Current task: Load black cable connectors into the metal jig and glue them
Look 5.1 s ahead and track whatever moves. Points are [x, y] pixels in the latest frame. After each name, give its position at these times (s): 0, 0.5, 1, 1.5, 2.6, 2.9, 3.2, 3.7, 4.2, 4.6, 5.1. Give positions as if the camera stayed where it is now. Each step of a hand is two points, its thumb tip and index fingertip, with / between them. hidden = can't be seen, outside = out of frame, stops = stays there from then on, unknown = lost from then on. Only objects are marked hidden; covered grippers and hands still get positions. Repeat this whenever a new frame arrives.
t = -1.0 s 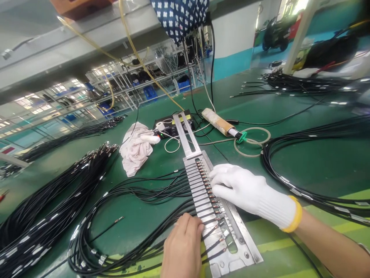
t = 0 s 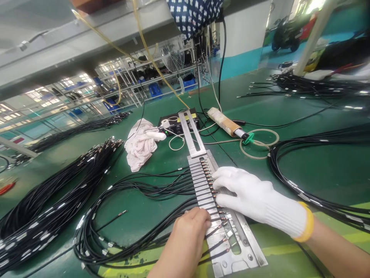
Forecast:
black cable with metal connector: [213, 232] [213, 232] [213, 232] [211, 233] [211, 227] [212, 225] [213, 224] [213, 223] [215, 226] [213, 226] [212, 223]
left hand: [204, 219]/[210, 228] [200, 226]/[209, 229] [192, 249]/[211, 224] [197, 238]/[202, 245] [196, 228]/[204, 236] [199, 225]/[206, 231] [199, 225]/[207, 230] [200, 222]/[208, 229] [202, 228]/[209, 230] [201, 228]/[213, 232] [204, 236]/[214, 238]
right hand: [222, 196]/[216, 192] [220, 211]/[207, 187] [216, 211]/[201, 183] [212, 206]/[202, 184] [216, 198]/[204, 186] [214, 199]/[205, 187] [217, 201]/[206, 187] [220, 201]/[207, 188] [223, 204]/[209, 188] [222, 219]/[206, 192] [217, 219]/[203, 187]

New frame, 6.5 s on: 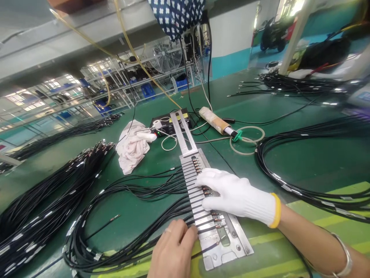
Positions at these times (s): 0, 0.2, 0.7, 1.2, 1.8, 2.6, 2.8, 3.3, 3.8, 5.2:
black cable with metal connector: [205, 230] [206, 230] [207, 230] [206, 230] [206, 231] [197, 227] [193, 231] [193, 230] [193, 228] [206, 234]
left hand: [186, 236]/[195, 233] [187, 236]/[195, 236] [191, 234]/[200, 238] [190, 237]/[201, 240] [192, 238]/[202, 238] [182, 236]/[189, 234] [179, 238]/[187, 236] [180, 238]/[188, 234] [181, 235]/[189, 232] [193, 239]/[205, 235]
right hand: [206, 201]/[196, 187] [207, 201]/[196, 187] [214, 211]/[201, 189] [211, 224]/[200, 197] [211, 222]/[199, 196] [212, 210]/[215, 221] [211, 217]/[214, 228] [207, 224]/[209, 232] [205, 219]/[208, 227] [213, 204]/[202, 193]

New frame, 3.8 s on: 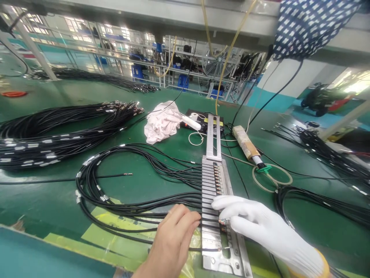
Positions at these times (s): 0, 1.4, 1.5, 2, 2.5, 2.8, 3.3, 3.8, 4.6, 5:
black cable with metal connector: [210, 221] [217, 232] [219, 230] [215, 229] [212, 230] [215, 232] stops
black cable with metal connector: [210, 249] [210, 249] [210, 249] [210, 249] [210, 249] [210, 246] [208, 221] [211, 223] [212, 223] [210, 219]
left hand: [193, 220]/[201, 222] [201, 230]/[209, 233] [203, 227]/[209, 231] [201, 233]/[210, 231] [198, 248]/[215, 234] [194, 247]/[203, 246] [194, 226]/[197, 230] [195, 225]/[202, 229] [196, 222]/[202, 228] [194, 221]/[199, 226]
right hand: [226, 219]/[221, 227] [228, 211]/[219, 196] [225, 216]/[216, 197] [222, 222]/[215, 198] [218, 221]/[208, 190] [219, 221]/[211, 191] [231, 215]/[233, 224] [230, 219]/[230, 229] [227, 213]/[230, 226] [226, 215]/[217, 209]

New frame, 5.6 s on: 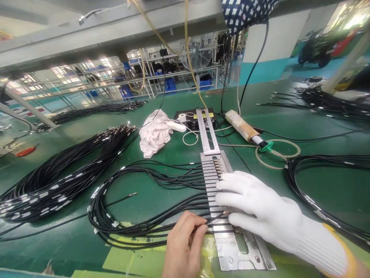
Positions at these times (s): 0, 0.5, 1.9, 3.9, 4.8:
black cable with metal connector: [216, 219] [216, 218] [217, 223] [227, 241] [227, 236]
left hand: [201, 225]/[206, 230] [201, 224]/[206, 230] [200, 228]/[208, 229] [208, 241]/[217, 242] [208, 237]/[217, 238]
right hand: [229, 207]/[220, 208] [230, 211]/[220, 202] [235, 201]/[242, 216] [236, 193]/[232, 194] [234, 199]/[232, 201]

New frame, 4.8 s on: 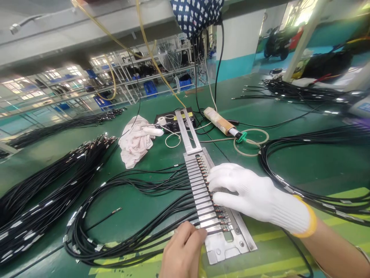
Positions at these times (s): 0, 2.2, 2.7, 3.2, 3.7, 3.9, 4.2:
slotted metal cover plate: [188, 130] [188, 130] [188, 130] [188, 130] [191, 137] [194, 139] [197, 138]

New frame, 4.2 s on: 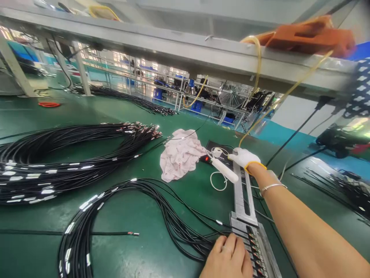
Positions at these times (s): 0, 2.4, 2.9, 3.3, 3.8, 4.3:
slotted metal cover plate: [244, 191] [259, 257] stops
tape-wrapped glue syringe: [280, 197] [280, 197] [281, 195] [278, 198] [276, 191] [268, 190]
left hand: [254, 264]/[243, 248] outside unknown

